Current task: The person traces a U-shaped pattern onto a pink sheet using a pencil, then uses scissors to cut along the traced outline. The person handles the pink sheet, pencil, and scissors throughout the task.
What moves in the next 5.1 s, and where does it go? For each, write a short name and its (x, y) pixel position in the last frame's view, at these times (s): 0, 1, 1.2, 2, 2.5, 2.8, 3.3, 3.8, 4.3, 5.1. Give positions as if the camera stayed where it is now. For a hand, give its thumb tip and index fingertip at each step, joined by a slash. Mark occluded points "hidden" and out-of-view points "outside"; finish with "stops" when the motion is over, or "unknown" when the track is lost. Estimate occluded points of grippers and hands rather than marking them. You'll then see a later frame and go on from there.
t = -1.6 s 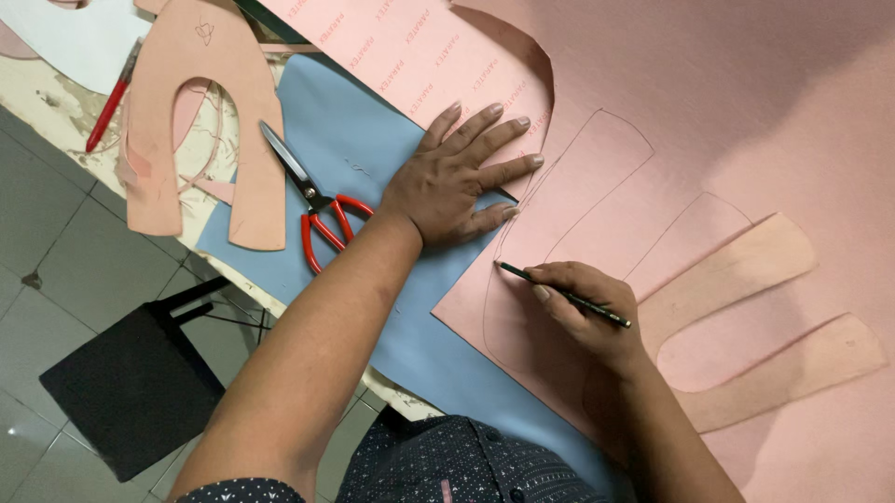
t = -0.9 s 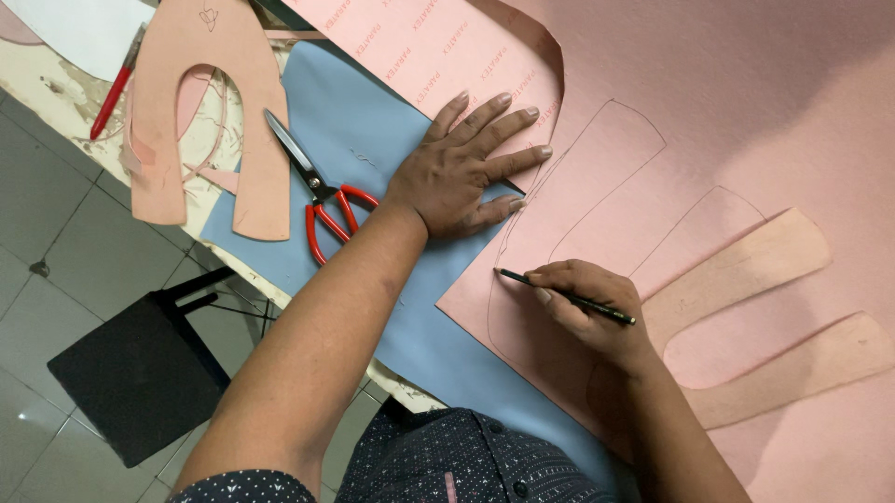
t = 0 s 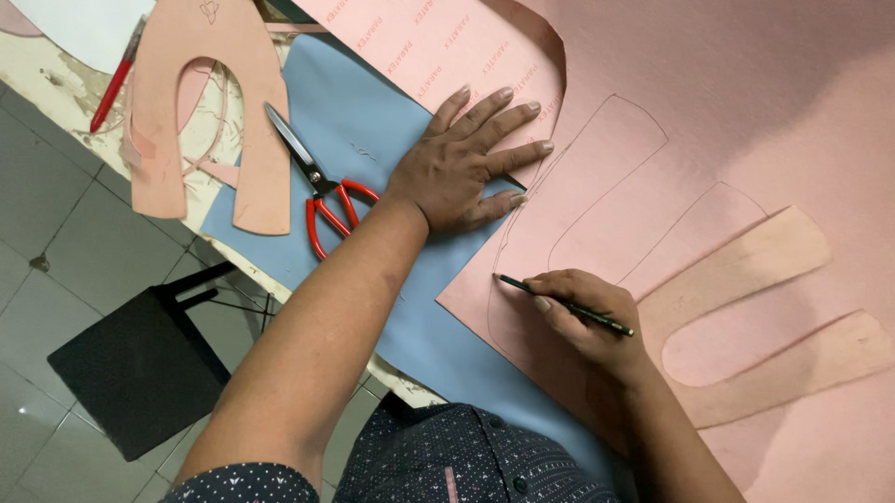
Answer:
dark green pencil: (564, 305) (562, 304) (562, 307) (560, 311) (557, 317) stops
right hand: (540, 303)/(534, 289) (540, 303)/(533, 290) (538, 306)/(531, 293) (537, 312)/(529, 299) (540, 322)/(528, 308) (541, 328)/(528, 313) (541, 330)/(529, 317) (538, 336)/(529, 325) (540, 334)/(531, 321) (542, 327)/(528, 314)

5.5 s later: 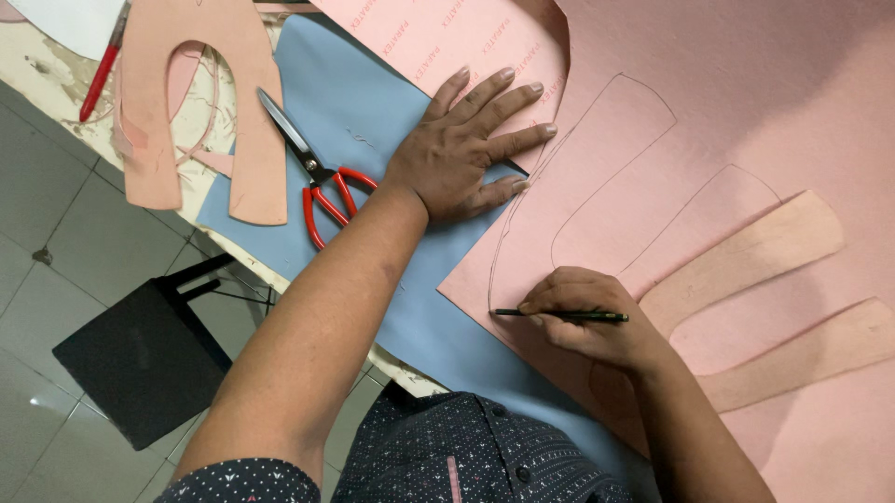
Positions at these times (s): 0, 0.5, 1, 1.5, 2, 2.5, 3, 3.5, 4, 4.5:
dark green pencil: (559, 314) (560, 316) (559, 316) (571, 304) (609, 237) (617, 220) (653, 169) (658, 157) (653, 163) (646, 169)
right hand: (543, 326)/(531, 312) (539, 328)/(532, 316) (539, 329)/(531, 317) (549, 310)/(539, 300) (578, 229)/(576, 210) (590, 212)/(589, 188) (617, 150)/(625, 134) (622, 140)/(625, 127) (617, 146)/(617, 136) (609, 155)/(611, 146)

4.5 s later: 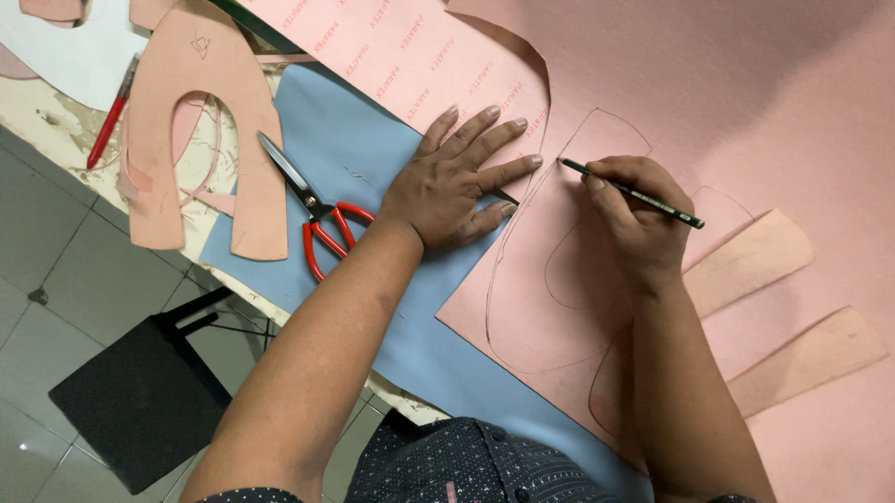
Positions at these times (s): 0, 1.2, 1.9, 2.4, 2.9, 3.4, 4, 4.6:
dark green pencil: (631, 191) (626, 200) (608, 221) (588, 250) (584, 249) (583, 253) (577, 260) (576, 264)
right hand: (595, 180)/(596, 171) (591, 188)/(590, 177) (570, 213)/(571, 199) (554, 247)/(553, 231) (553, 244)/(552, 231) (549, 248)/(548, 234) (547, 256)/(545, 244) (544, 264)/(540, 251)

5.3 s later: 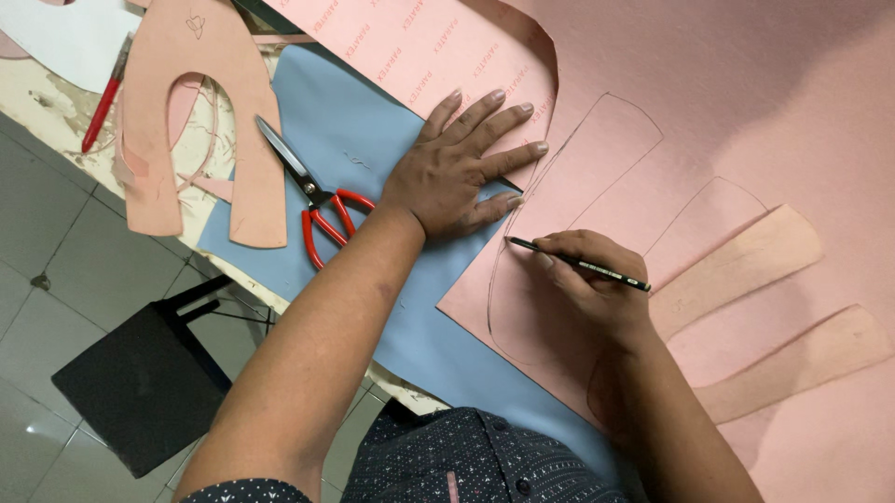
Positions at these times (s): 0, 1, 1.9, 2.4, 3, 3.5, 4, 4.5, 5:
dark green pencil: (578, 263) (573, 271) (570, 276) (575, 270) (569, 279) (564, 286) (579, 271) (582, 248) (595, 234)
right hand: (552, 265)/(545, 245) (540, 271)/(538, 259) (537, 278)/(534, 264) (544, 267)/(541, 253) (537, 282)/(532, 270) (539, 295)/(527, 280) (548, 275)/(539, 262) (552, 246)/(548, 229) (565, 223)/(565, 209)

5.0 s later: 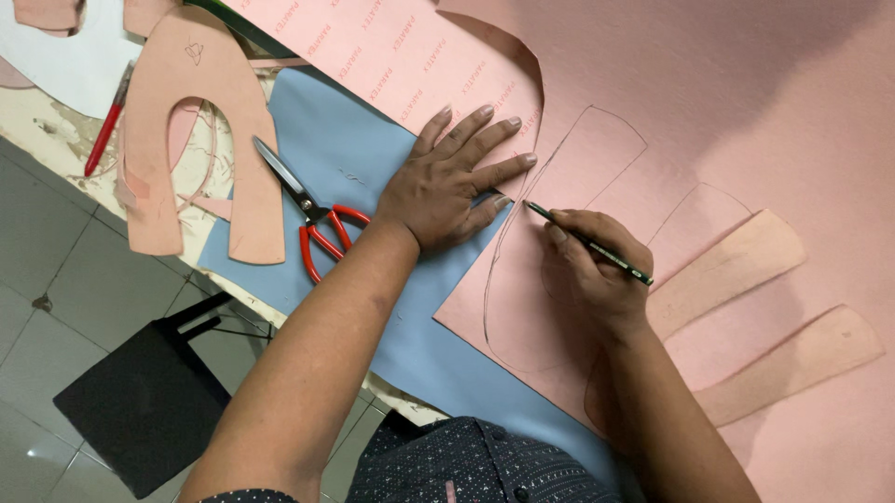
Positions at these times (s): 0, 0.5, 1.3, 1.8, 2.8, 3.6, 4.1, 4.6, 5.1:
dark green pencil: (589, 242) (702, 325) (654, 271) (643, 263) (639, 265) (640, 265) (636, 269) (630, 274) (630, 277)
plain peach U-shaped template: (701, 284) (701, 284) (746, 303) stops
right hand: (558, 231)/(558, 218) (695, 313)/(675, 294) (626, 262)/(630, 240) (612, 249)/(613, 230) (611, 249)/(611, 233) (609, 251)/(610, 237) (606, 255)/(605, 242) (600, 261)/(599, 247) (602, 269)/(596, 252)

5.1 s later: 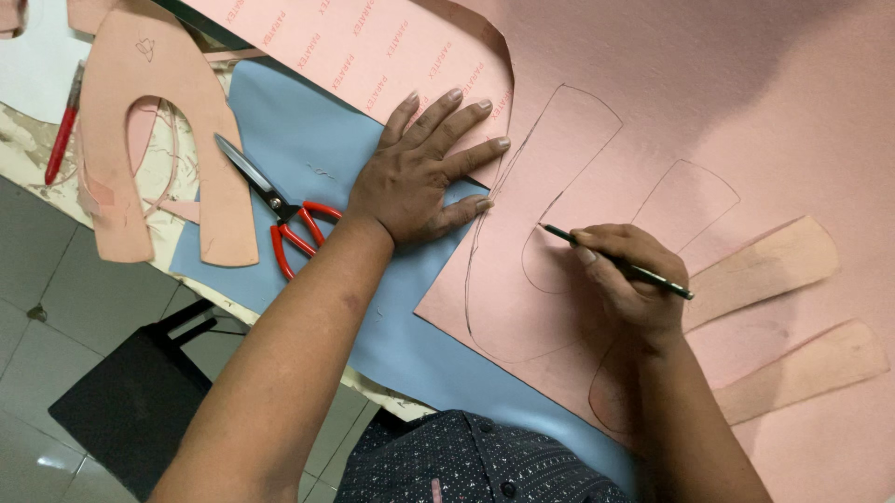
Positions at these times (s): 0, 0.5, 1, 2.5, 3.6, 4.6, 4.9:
dark green pencil: (615, 260) (614, 259) (609, 263) (604, 268) stops
right hand: (587, 253)/(580, 236) (584, 251)/(581, 234) (579, 255)/(575, 241) (574, 263)/(570, 248) (570, 272)/(565, 259) stops

